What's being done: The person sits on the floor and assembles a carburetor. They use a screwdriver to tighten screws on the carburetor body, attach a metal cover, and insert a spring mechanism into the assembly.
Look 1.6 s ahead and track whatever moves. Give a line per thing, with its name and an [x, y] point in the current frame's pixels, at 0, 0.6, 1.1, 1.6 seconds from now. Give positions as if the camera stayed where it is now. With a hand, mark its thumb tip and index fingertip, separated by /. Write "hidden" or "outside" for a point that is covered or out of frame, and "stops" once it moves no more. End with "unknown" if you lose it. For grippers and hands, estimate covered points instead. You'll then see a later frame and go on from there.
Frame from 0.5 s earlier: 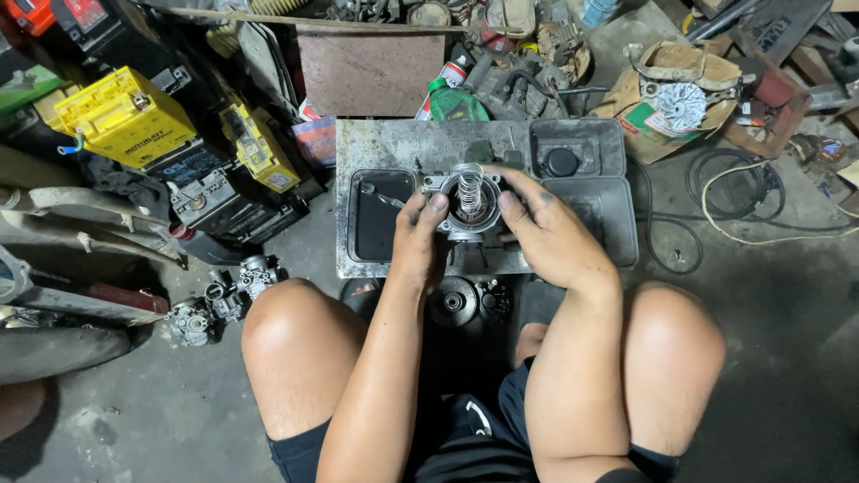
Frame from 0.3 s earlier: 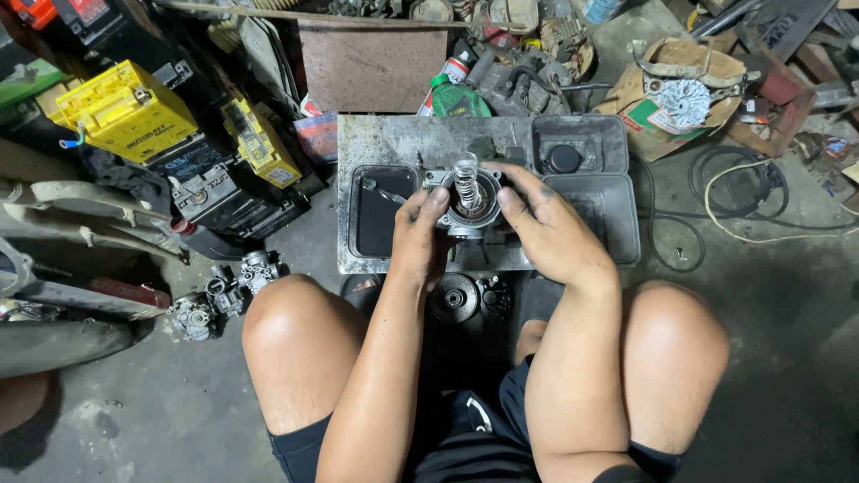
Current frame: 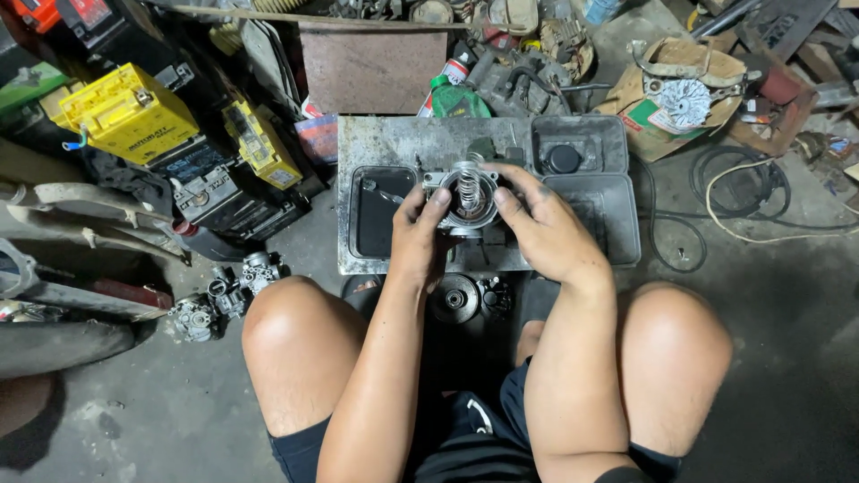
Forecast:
left hand: [442, 189]/[440, 183] [460, 197]/[430, 180] [462, 196]/[428, 180] [464, 203]/[420, 188]
right hand: [495, 190]/[478, 166] [491, 198]/[475, 175] [491, 198]/[478, 171] [479, 212]/[472, 175]

